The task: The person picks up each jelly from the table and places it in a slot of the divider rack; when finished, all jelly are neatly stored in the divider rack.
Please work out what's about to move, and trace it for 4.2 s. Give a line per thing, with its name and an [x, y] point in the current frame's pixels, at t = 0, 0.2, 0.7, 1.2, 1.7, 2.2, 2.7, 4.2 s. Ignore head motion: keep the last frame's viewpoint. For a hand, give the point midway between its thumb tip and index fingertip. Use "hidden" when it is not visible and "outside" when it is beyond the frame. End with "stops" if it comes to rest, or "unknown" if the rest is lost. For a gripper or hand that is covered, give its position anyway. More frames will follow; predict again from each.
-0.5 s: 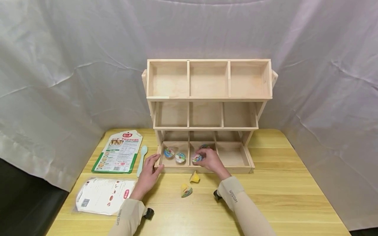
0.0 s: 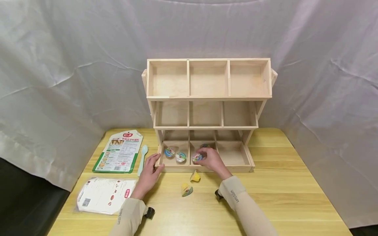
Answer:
yellow jelly cup: [195, 176] [195, 176] [195, 176] [195, 176] [194, 177] [194, 178] [195, 178] [204, 161]
right hand: [197, 158] [198, 157] [207, 157] [205, 165] [196, 175] [192, 178] [194, 179] [203, 161]

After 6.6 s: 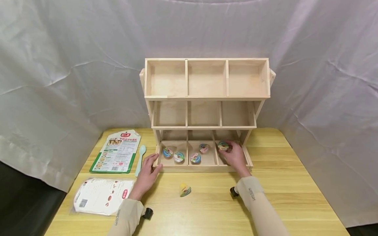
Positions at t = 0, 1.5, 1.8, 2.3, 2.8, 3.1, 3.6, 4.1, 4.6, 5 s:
yellow jelly cup: [185, 190] [185, 190] [185, 190] [185, 190] [185, 190] [185, 190] [184, 189] [185, 187] [188, 179] [192, 170]
right hand: [223, 146] [221, 149] [222, 149] [222, 146] [190, 173] [182, 187] [181, 188] [183, 186] [186, 173] [190, 162]

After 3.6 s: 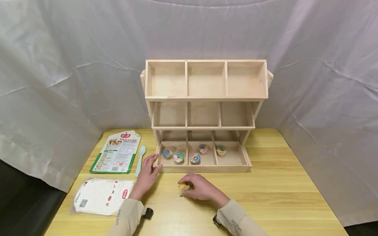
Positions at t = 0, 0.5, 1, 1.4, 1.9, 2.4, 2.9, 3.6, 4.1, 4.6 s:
yellow jelly cup: [184, 189] [185, 187] [188, 179] [191, 170] [197, 162] [204, 160] [211, 160] [226, 155] [234, 156] [236, 156]
right hand: [181, 188] [183, 186] [185, 173] [189, 162] [194, 160] [200, 159] [208, 159] [223, 154] [232, 155] [235, 154]

